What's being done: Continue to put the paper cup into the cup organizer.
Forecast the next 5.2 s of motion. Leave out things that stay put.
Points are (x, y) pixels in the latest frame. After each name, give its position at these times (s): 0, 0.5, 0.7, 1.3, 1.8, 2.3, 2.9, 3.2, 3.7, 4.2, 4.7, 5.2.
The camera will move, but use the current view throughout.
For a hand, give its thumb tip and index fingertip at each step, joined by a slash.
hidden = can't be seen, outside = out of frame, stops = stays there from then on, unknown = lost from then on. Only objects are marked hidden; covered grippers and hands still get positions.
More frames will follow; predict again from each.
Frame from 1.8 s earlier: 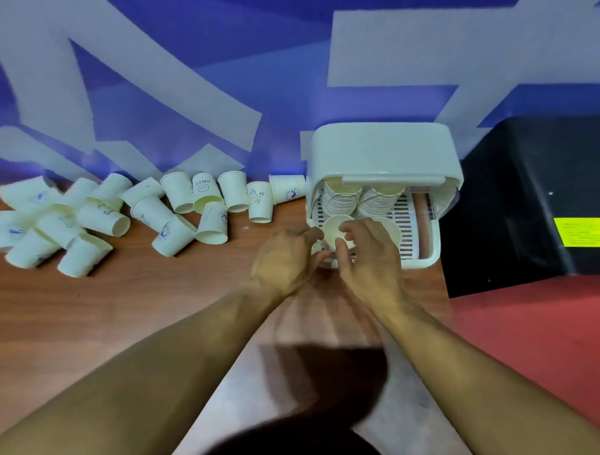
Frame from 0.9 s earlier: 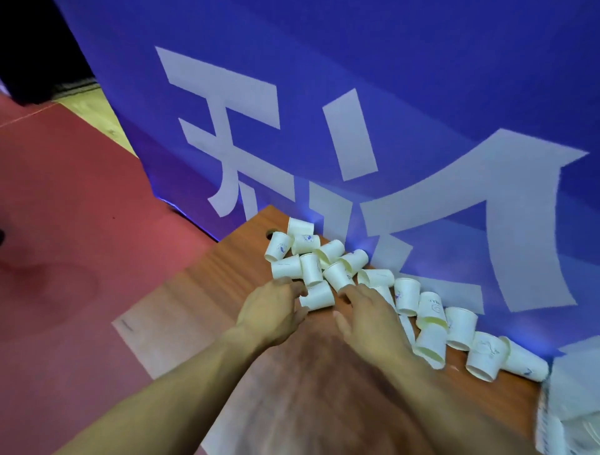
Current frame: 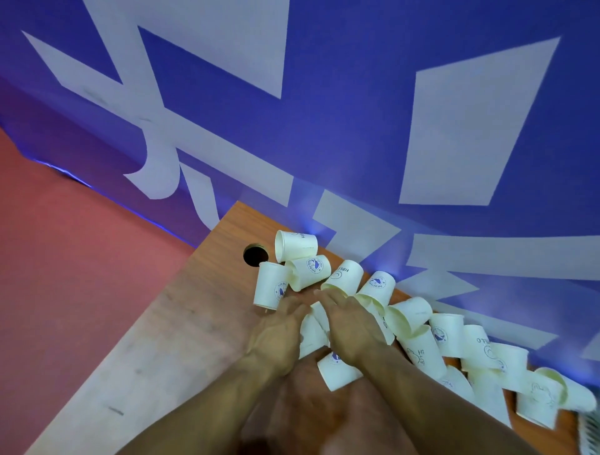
white paper cup: (310, 336) (311, 349) (307, 353) (408, 375) outside outside outside outside outside outside outside outside
white paper cup: (323, 316) (339, 313) (349, 317) (515, 416) outside outside outside outside outside outside outside outside
left hand: (300, 332)/(312, 299) (308, 344)/(313, 322) (309, 343)/(310, 336) (437, 433)/(437, 439) outside outside outside outside outside outside outside (319, 379)/(312, 358)
right hand: (335, 335)/(318, 292) (350, 318)/(343, 304) (357, 323)/(356, 316) outside outside outside outside outside outside outside outside (371, 411)/(374, 385)

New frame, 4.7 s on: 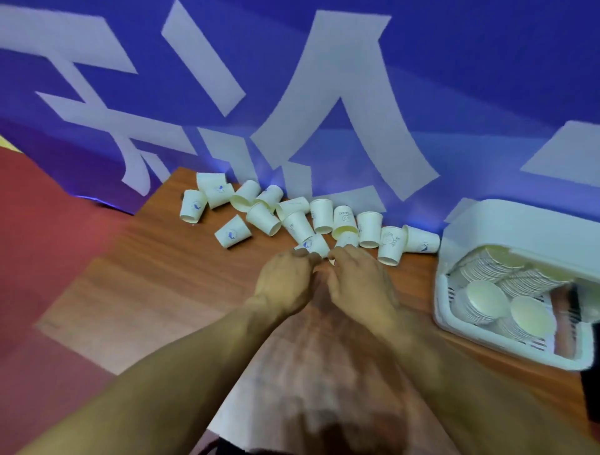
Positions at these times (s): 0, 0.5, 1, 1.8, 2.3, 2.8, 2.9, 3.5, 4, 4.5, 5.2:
white paper cup with blue logo: (193, 205) (193, 205) (194, 205) (196, 249) (241, 237) (422, 249) (461, 256) (492, 290) (478, 291) (478, 293) hidden
white paper cup with blue logo: (232, 232) (232, 232) (222, 227) (221, 235) (259, 237) (476, 266) (524, 276) (548, 307) (529, 309) (531, 310) hidden
left hand: (321, 268)/(321, 258) (184, 223)/(186, 218) (183, 200)/(183, 190) (191, 229)/(193, 225) (230, 234)/(231, 233) (438, 268)/(435, 262) (487, 279)/(478, 273) (516, 303)/(507, 301) (504, 304)/(487, 305) (498, 305)/(487, 307) (482, 298)/(471, 285)
right hand: (331, 270)/(330, 259) (209, 230)/(217, 221) (212, 222)/(227, 208) (218, 235)/(223, 214) (253, 249)/(255, 232) (468, 286)/(464, 264) (520, 297)/(508, 277) (544, 323)/(534, 309) (513, 316)/(512, 317) (517, 314)/(514, 319) (491, 292)/(492, 284)

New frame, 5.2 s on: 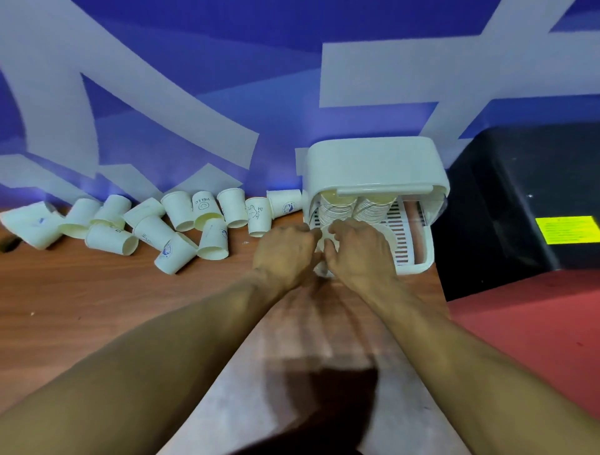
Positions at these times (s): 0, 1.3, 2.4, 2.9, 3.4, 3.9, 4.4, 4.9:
white paper cup with print: (26, 216) (26, 216) outside outside (246, 203) (327, 217) (335, 230) (336, 237)
white paper cup with blue logo: (43, 231) (43, 231) outside (43, 194) (322, 208) (394, 222) (377, 236) (377, 240)
left hand: (325, 247)/(316, 236) outside outside outside (252, 229)/(245, 229) (333, 240)/(331, 237) (347, 242)/(344, 240) (349, 251)/(344, 254)
right hand: (328, 239)/(331, 229) (4, 268)/(0, 257) outside (34, 227)/(14, 214) (319, 243)/(307, 219) (393, 247)/(382, 225) (371, 254)/(367, 240) (371, 248)/(366, 248)

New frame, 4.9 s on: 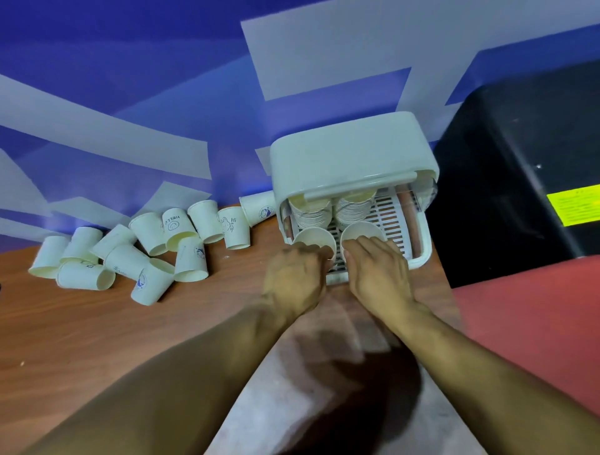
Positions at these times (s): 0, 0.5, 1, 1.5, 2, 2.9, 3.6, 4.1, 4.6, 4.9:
white paper cup with lettering: (49, 256) (49, 256) (49, 256) (49, 256) (49, 256) (41, 253) outside (1, 305) (214, 256) (286, 234)
white paper cup with print: (85, 276) (85, 276) (85, 276) (85, 276) (85, 276) (62, 276) (1, 300) (9, 319) (280, 274) (387, 235)
left hand: (329, 261)/(324, 265) (330, 257)/(326, 265) (314, 272)/(306, 247) (83, 345)/(67, 329) outside (14, 263)/(29, 260) outside outside (214, 295)/(214, 291) (293, 263)/(293, 258)
right hand: (355, 253)/(351, 252) (354, 257)/(346, 253) (329, 260)/(331, 245) (108, 342)/(107, 317) outside (49, 293)/(39, 279) outside/(3, 309) (33, 337)/(21, 335) (279, 294)/(287, 295) (377, 251)/(381, 247)

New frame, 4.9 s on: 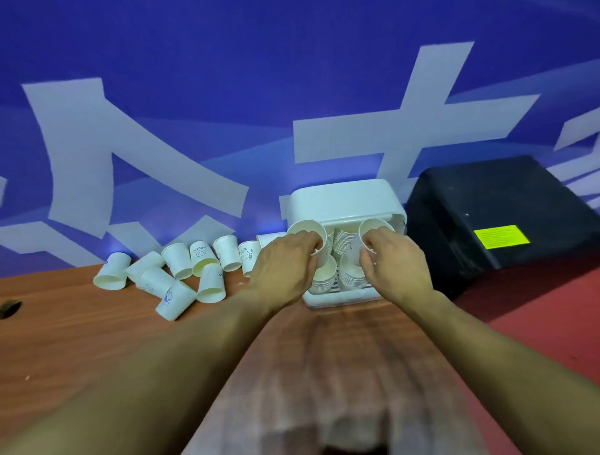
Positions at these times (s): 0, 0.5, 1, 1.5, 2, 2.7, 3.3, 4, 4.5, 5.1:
white paper cup with lettering: (308, 240) (316, 252) (321, 264) stops
white paper cup with print: (374, 238) (365, 251) (356, 259) (355, 261) stops
white paper cup with blue logo: (112, 271) (112, 271) (112, 271) (112, 271) (112, 271) (112, 271) (108, 269) (87, 279) (67, 296) (258, 247)
white paper cup with drawing: (156, 281) (156, 281) (156, 281) (156, 281) (156, 281) (156, 281) (148, 286) (134, 275) (137, 275) (307, 234)
left hand: (316, 253)/(315, 250) (323, 266)/(322, 261) (326, 271)/(326, 275) (328, 276)/(332, 277) (300, 274)/(300, 265) (103, 302)/(107, 291) (106, 276)/(107, 266) (62, 288)/(59, 279) (39, 306)/(32, 292) (249, 256)/(249, 247)
right hand: (368, 252)/(371, 248) (361, 263)/(363, 260) (347, 266)/(351, 270) (348, 268)/(348, 275) (323, 267)/(325, 259) (133, 302)/(132, 286) (135, 288)/(127, 274) (115, 274)/(118, 274) (122, 286)/(125, 279) (303, 252)/(307, 248)

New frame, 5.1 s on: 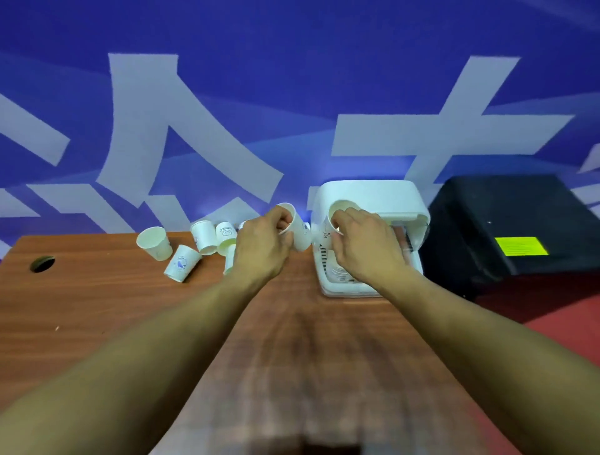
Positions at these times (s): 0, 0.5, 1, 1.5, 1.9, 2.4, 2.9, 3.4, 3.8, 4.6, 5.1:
white paper cup with blue logo: (293, 227) (346, 233) (341, 242) (342, 246) (344, 249) stops
white paper cup with drawing: (341, 220) (398, 236) (382, 246) (380, 248) (379, 254) stops
white paper cup with small text: (155, 243) (155, 243) (155, 243) (155, 243) (155, 243) (155, 243) (155, 243) (155, 243) (155, 243) (154, 240) (170, 258)
white paper cup with blue logo: (183, 263) (183, 263) (183, 263) (183, 263) (183, 263) (183, 263) (183, 263) (183, 263) (183, 263) (178, 262) (175, 272)
left hand: (287, 233)/(288, 224) (351, 241)/(352, 236) (347, 250)/(348, 245) (352, 247)/(353, 243) (358, 250)/(359, 247) (357, 258)/(352, 264) (358, 261)/(352, 260) (270, 251)/(267, 248) (145, 267)/(147, 262) (149, 254)/(152, 241) (147, 268)/(157, 263)
right hand: (339, 234)/(342, 231) (396, 249)/(398, 246) (379, 254)/(381, 253) (374, 249)/(375, 250) (372, 256)/(374, 257) (368, 263)/(371, 262) (368, 262)/(372, 262) (301, 257)/(301, 242) (189, 284)/(193, 269) (172, 268)/(187, 250) (177, 271)/(185, 254)

